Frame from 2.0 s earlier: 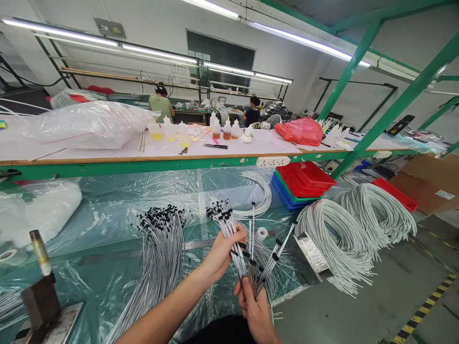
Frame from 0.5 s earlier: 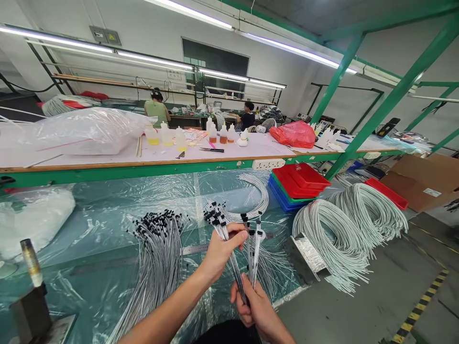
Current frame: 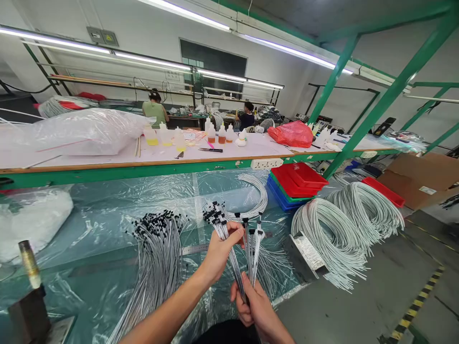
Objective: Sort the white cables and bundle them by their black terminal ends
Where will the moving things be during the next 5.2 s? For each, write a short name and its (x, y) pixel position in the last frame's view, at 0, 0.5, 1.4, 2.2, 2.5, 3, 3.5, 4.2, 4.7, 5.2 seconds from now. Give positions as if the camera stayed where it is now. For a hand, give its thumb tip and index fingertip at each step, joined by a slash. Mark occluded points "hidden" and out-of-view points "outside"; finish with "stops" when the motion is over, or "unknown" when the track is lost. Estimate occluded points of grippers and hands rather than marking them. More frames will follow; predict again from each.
thick bundle of white cables with black ends: (237, 267) (240, 265) (238, 261) (239, 261) (241, 259) (243, 261) (245, 261) (247, 260) (250, 259) (252, 263)
left hand: (245, 228)/(243, 236) (251, 235)/(244, 234) (248, 230)/(246, 231) (242, 224)/(241, 234) (249, 232)/(243, 243) (261, 251)/(257, 253) (259, 248)/(253, 255) (259, 245)/(255, 247) (256, 247)/(253, 251) (256, 239)/(251, 247)
right hand: (243, 271)/(232, 296) (246, 268)/(234, 294) (243, 263)/(234, 288) (244, 261)/(235, 279) (247, 258)/(237, 278) (248, 257)/(239, 275) (251, 257)/(240, 272) (254, 252)/(243, 269) (253, 252)/(250, 274) (253, 257)/(245, 272)

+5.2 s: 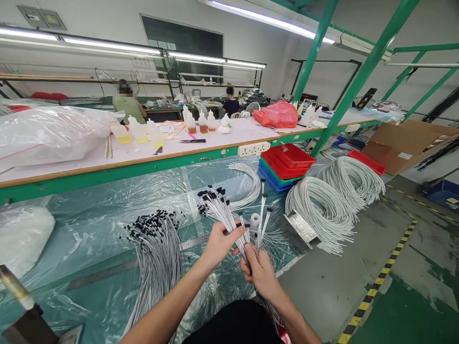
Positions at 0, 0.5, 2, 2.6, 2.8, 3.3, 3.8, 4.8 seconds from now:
thick bundle of white cables with black ends: (245, 249) (246, 254) (237, 250) (237, 250) (238, 250) (238, 249) (239, 248) (246, 239)
left hand: (247, 226)/(243, 234) (258, 237)/(251, 243) (253, 231)/(245, 234) (249, 228)/(244, 233) (249, 228)/(246, 234) (246, 222)/(243, 228) (245, 228)/(245, 235) (190, 239)/(186, 238)
right hand: (246, 244)/(241, 258) (245, 248)/(244, 267) (240, 246)/(234, 265) (239, 247)/(233, 265) (240, 248)/(233, 265) (239, 249)/(231, 266) (231, 256)/(242, 273) (238, 245)/(251, 264)

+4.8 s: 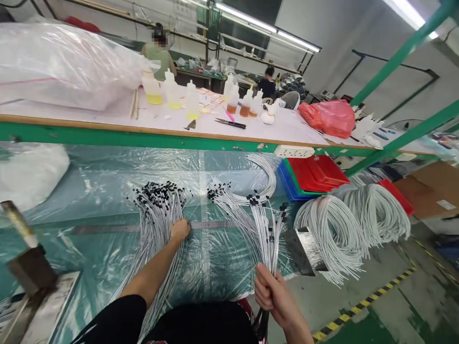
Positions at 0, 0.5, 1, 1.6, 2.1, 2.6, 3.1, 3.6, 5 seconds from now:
thick bundle of white cables with black ends: (268, 258) (264, 242) (272, 242) (295, 251) (330, 274) (319, 259) (298, 266) (289, 253) (305, 281)
left hand: (194, 221)/(190, 218) (179, 219)/(183, 220) (256, 274)/(254, 286) (336, 234)/(318, 235) (391, 241)/(353, 253) (369, 231)/(343, 193) (385, 188)/(344, 211) (373, 131)/(354, 166) (355, 222)/(355, 190)
right hand: (259, 265)/(266, 288) (258, 240)/(260, 257) (264, 245)/(255, 256) (280, 256)/(270, 270) (333, 264)/(300, 264) (331, 254)/(297, 248) (302, 247)/(269, 243) (301, 238)/(269, 234) (295, 214)/(296, 232)

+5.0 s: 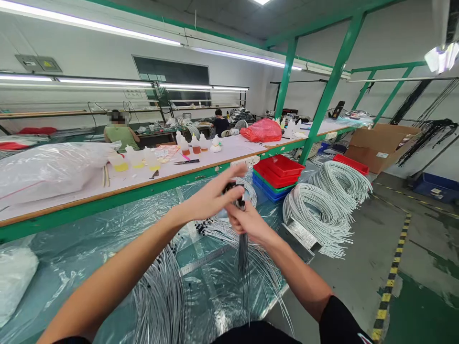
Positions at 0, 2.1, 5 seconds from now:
thick bundle of white cables with black ends: (242, 239) (245, 249) (235, 250)
left hand: (245, 190)/(251, 175) (188, 327)/(192, 327) (172, 277)/(177, 282)
right hand: (222, 201)/(238, 215) (246, 252)/(243, 248) (182, 252)/(185, 258)

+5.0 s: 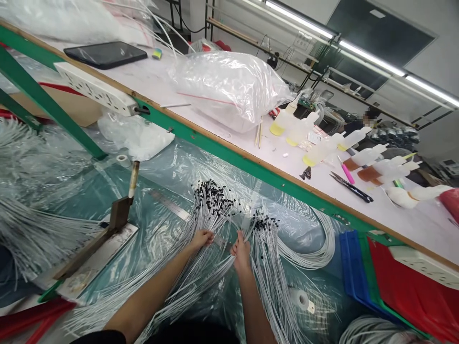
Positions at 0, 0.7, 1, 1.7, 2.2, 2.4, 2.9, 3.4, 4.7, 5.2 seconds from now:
small bunch of white cables with black ends: (227, 265) (226, 267) (226, 274) (221, 260) (225, 258) (230, 262) (261, 278) (262, 318) outside outside
left hand: (216, 229)/(215, 234) (229, 226)/(227, 227) (225, 224)/(224, 225) (237, 224)/(230, 233) (232, 222)/(230, 222) (229, 225)/(226, 225) (245, 223)/(242, 231) (272, 271)/(270, 258) (311, 334)/(289, 311) (312, 334)/(297, 298)
right hand: (239, 229)/(236, 234) (240, 232)/(234, 238) (238, 239)/(232, 246) (231, 228)/(223, 236) (241, 229)/(234, 233) (246, 233)/(237, 237) (268, 281)/(252, 282) (271, 330)/(246, 316) outside outside

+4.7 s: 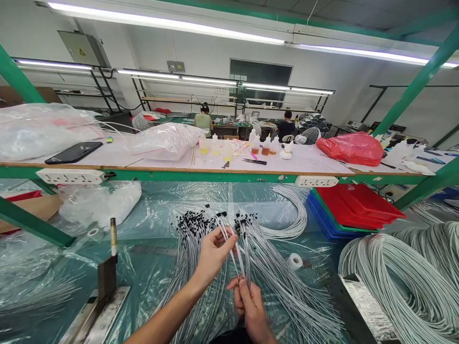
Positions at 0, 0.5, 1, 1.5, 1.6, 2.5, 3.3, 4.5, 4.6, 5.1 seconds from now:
small bunch of white cables with black ends: (240, 269) (241, 271) (242, 272) (240, 275) (240, 275) (248, 285) (256, 285) stops
left hand: (239, 235)/(234, 237) (239, 235)/(238, 230) (239, 230)/(241, 229) (226, 220)/(237, 223) (225, 219)/(238, 224) (235, 226)/(247, 228) (246, 226)/(251, 229) (258, 231)/(257, 224) (257, 230)/(257, 226) (252, 233)/(246, 236)
right hand: (242, 279)/(230, 293) (243, 281)/(231, 297) (245, 281)/(232, 297) (243, 284)/(231, 301) (244, 284)/(232, 301) (252, 296)/(238, 310) (257, 296)/(242, 310) (257, 297)/(242, 311) (257, 296)/(243, 312) (259, 291)/(245, 307)

